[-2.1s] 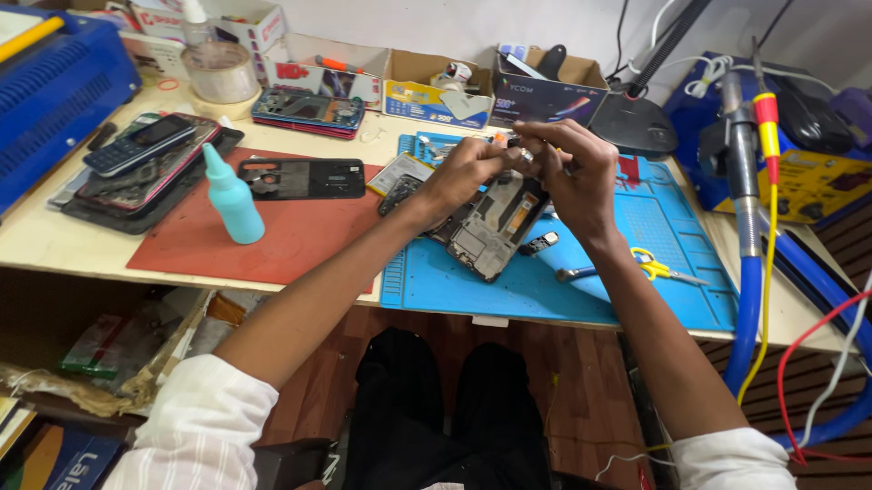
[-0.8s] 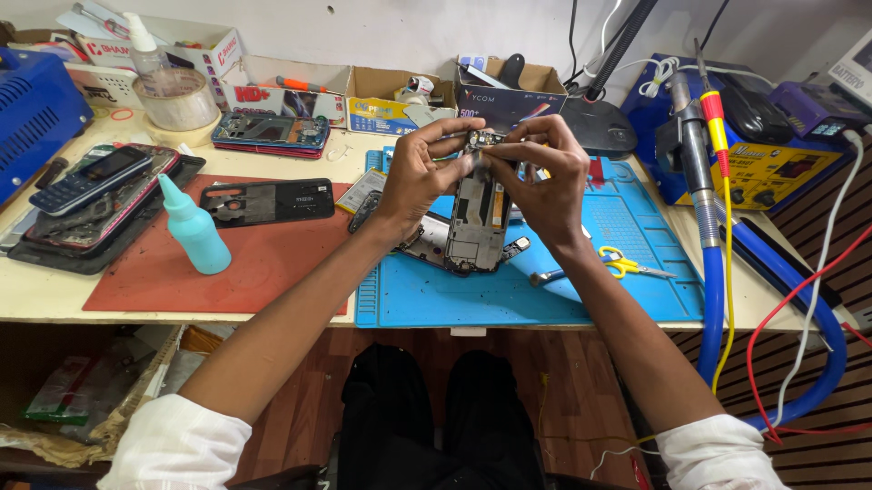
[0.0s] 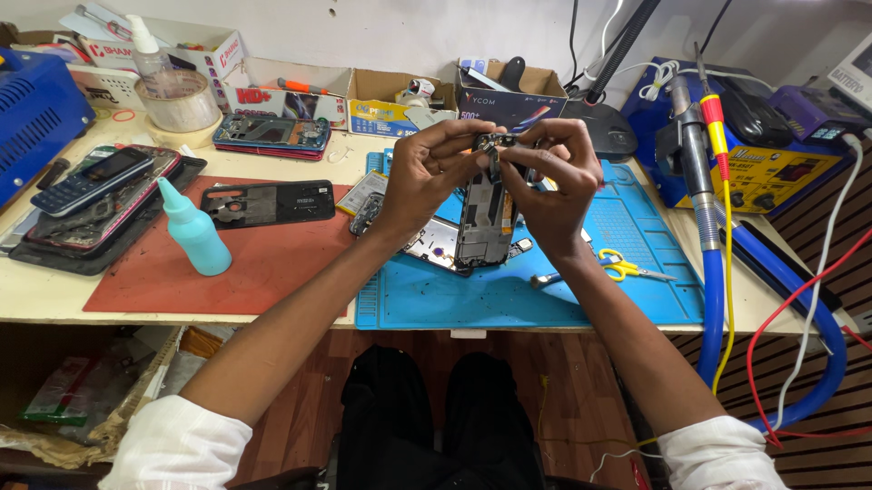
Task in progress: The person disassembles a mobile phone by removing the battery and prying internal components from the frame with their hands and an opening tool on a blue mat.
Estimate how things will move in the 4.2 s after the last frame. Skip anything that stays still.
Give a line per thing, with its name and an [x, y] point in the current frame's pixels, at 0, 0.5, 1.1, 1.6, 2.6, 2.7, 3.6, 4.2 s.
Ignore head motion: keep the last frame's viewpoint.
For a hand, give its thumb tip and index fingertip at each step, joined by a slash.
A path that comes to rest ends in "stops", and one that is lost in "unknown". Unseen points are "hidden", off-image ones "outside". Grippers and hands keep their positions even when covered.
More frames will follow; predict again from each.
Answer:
left hand: [486, 162]/[490, 127] [500, 189]/[499, 128] [488, 175]/[499, 130] [488, 172]/[494, 129] [493, 152]/[502, 117] [495, 150]/[505, 118] [483, 153]/[491, 105] [483, 152]/[490, 128]
right hand: [501, 159]/[503, 146] [496, 158]/[508, 147] [498, 157]/[518, 130] [499, 156]/[509, 132] [499, 137]/[509, 120] [505, 138]/[513, 122] [510, 142]/[503, 123] [505, 146]/[503, 126]

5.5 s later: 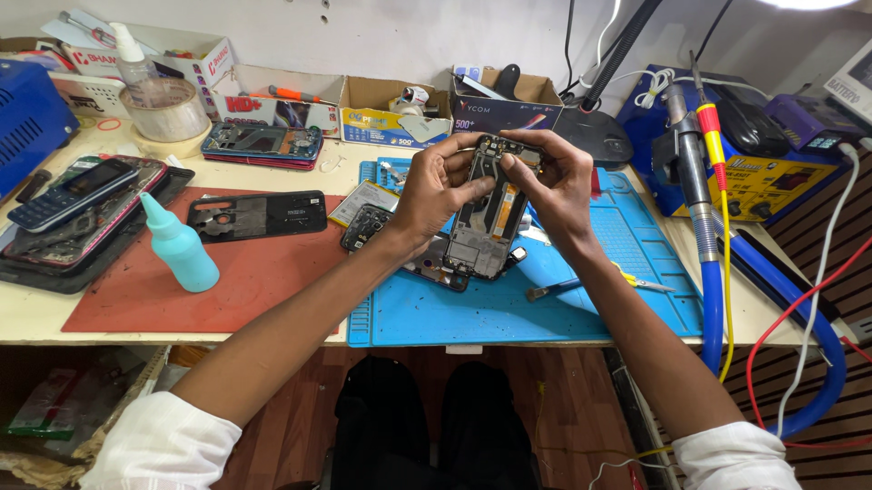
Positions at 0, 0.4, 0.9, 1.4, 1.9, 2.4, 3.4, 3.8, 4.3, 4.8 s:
phone mid-frame with orange flex cable: [492, 208] [495, 211] [495, 210] [503, 189] [471, 153] [452, 134] [451, 161] [449, 164] [462, 180] [465, 176]
left hand: [494, 183]/[495, 140] [500, 190]/[496, 139] [507, 206]/[496, 132] [485, 203]/[481, 174] [414, 104]/[410, 99] [479, 164]/[456, 122] [461, 158]/[453, 143] [458, 146]/[455, 136] [475, 164]/[474, 148] [476, 169]/[468, 146]
right hand: [504, 160]/[504, 136] [495, 171]/[504, 137] [500, 166]/[506, 142] [528, 152]/[542, 116] [522, 160]/[523, 156] [490, 180]/[499, 176] [462, 199]/[487, 195] [459, 203]/[488, 195] [467, 195]/[475, 162] [481, 184]/[477, 155]

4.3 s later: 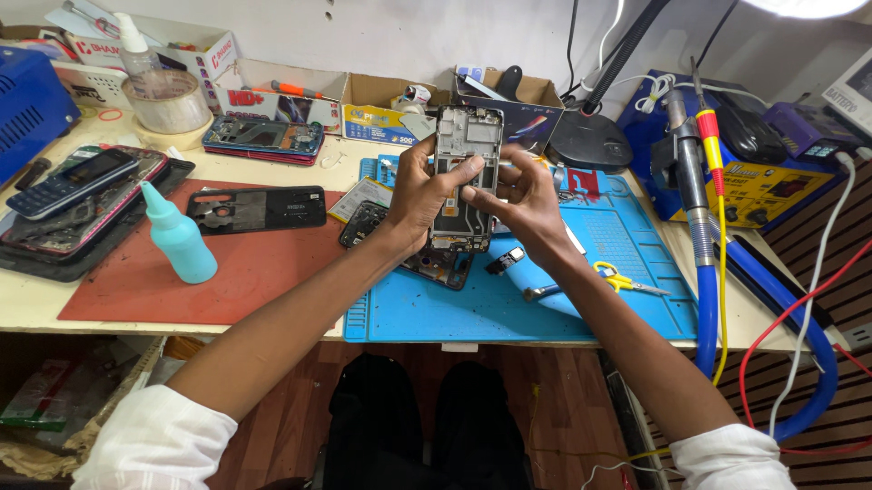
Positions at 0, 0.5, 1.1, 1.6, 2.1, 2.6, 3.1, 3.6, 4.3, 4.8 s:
phone mid-frame with orange flex cable: [465, 178] [468, 175] [482, 179] [480, 180] [474, 180] [481, 182] [475, 185] [470, 190] [428, 158] [431, 162]
left hand: [478, 163]/[477, 147] [478, 168]/[471, 145] [490, 214]/[465, 124] [488, 209]/[469, 121] [484, 190]/[475, 130] [494, 193]/[482, 123] [484, 188]/[480, 147] [481, 188]/[482, 166] [441, 151]/[438, 131] [440, 153]/[439, 136]
right hand: [469, 194]/[478, 161] [484, 183]/[480, 154] [493, 166]/[500, 155] [490, 171]/[497, 156] [486, 179]/[515, 118] [493, 174]/[497, 154] [489, 172]/[489, 154] [490, 169]/[479, 159] [459, 230]/[466, 199] [463, 238]/[466, 205]

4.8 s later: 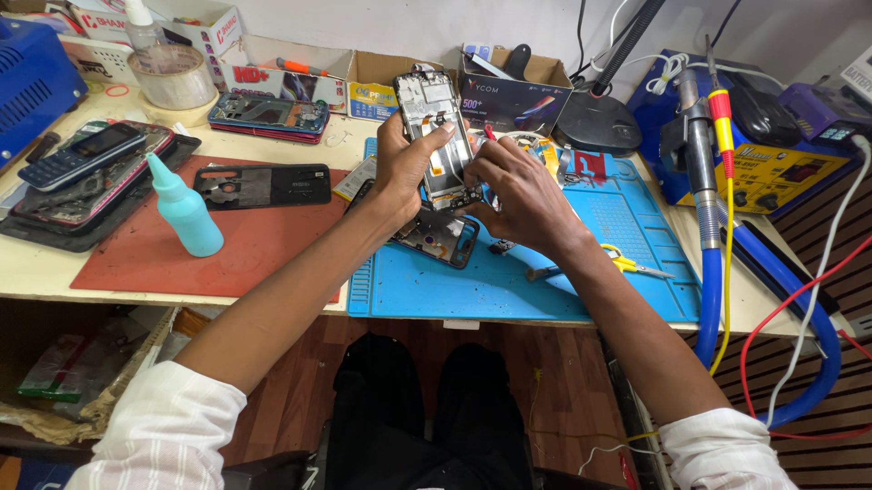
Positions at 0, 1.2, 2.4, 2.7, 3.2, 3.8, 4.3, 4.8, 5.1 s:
phone mid-frame with orange flex cable: [439, 139] [357, 89] [398, 134] [445, 135] [458, 146] [456, 150] [457, 151] stops
white battery with yellow edges: [354, 178] [354, 178] [441, 156] [487, 142] [514, 156] [510, 154] stops
left hand: [448, 129]/[448, 112] [370, 75]/[370, 58] [413, 114]/[423, 104] [460, 116]/[467, 117] [479, 126]/[485, 133] [477, 131]/[483, 135] stops
right hand: [469, 218]/[473, 183] [467, 190]/[443, 173] [434, 169]/[433, 157] [476, 155]/[478, 158] [515, 141]/[510, 132] [515, 152]/[513, 127] [504, 151]/[530, 118] [493, 166]/[507, 136] [493, 172]/[504, 130]

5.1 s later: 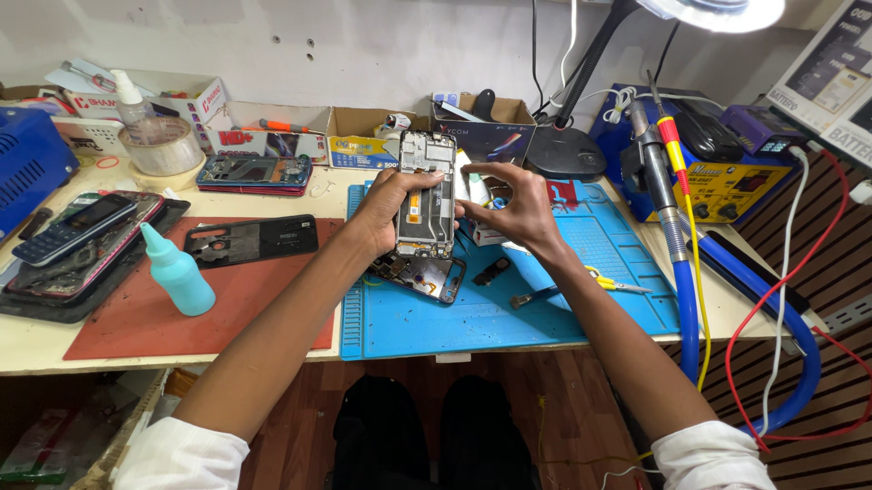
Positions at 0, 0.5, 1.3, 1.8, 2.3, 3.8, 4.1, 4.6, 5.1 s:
phone mid-frame with orange flex cable: [425, 195] [416, 180] [409, 181] [416, 180] [428, 183] [437, 252] [417, 235] [409, 220] [412, 222]
white battery with yellow edges: [473, 184] [468, 165] [419, 194] [421, 190] [436, 198] [452, 245] [436, 224] [416, 206] [418, 207]
small black speaker module: [490, 271] [490, 271] [490, 271] [490, 271] [490, 271] [490, 271] [490, 271] [486, 276] [486, 191]
left hand: [440, 176]/[447, 177] [422, 163]/[427, 153] [405, 155]/[419, 139] [415, 151]/[429, 141] [441, 176]/[451, 143] [456, 237]/[481, 222] [436, 218]/[465, 193] [410, 200]/[431, 166] [428, 188]/[444, 163]
right hand: [460, 205]/[466, 167] [464, 188]/[479, 151] [425, 230]/[430, 192] [426, 227]/[429, 188] [455, 201]/[448, 191] [470, 234]/[460, 208] [460, 202]/[465, 171] [487, 284]/[459, 260] [485, 196]/[480, 190]

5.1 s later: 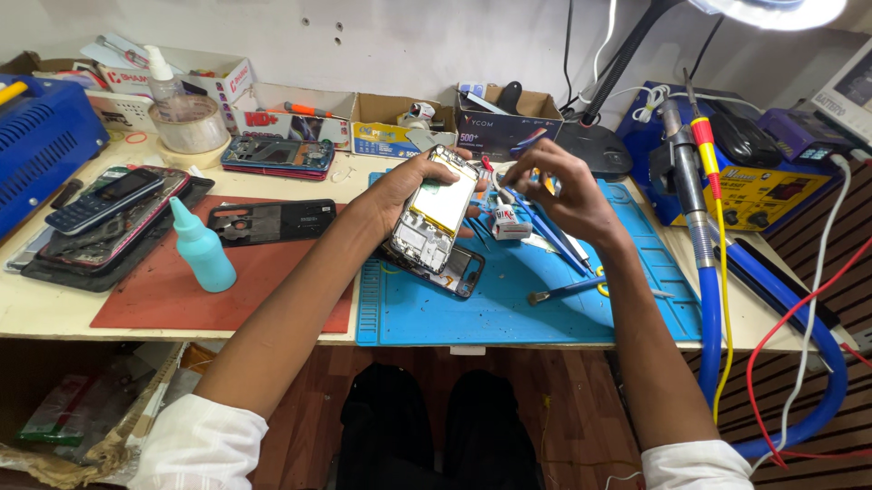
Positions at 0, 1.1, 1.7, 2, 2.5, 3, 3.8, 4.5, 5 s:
phone mid-frame with orange flex cable: [436, 211] [444, 226] [444, 223] [446, 222] stops
white battery with yellow edges: [444, 196] [451, 211] [451, 209] [453, 213] stops
small black speaker module: [515, 184] [486, 178] [479, 179] [473, 166] [472, 168] [471, 168] [483, 171] [485, 174] [478, 175]
left hand: [454, 178]/[472, 154] [467, 165]/[477, 167] [469, 170]/[477, 165] [478, 183]/[481, 162] [486, 186]/[490, 165] [483, 182]/[490, 166] [463, 150]/[477, 171] [473, 156]/[487, 178] [471, 157]/[490, 185]
right hand: [512, 189]/[507, 182] [487, 189]/[479, 166] [486, 191]/[489, 178] [497, 186]/[494, 170] [490, 190]/[486, 174] [490, 190]/[487, 176] [501, 184]/[493, 164] [508, 184]/[498, 179] [493, 187]/[485, 177]

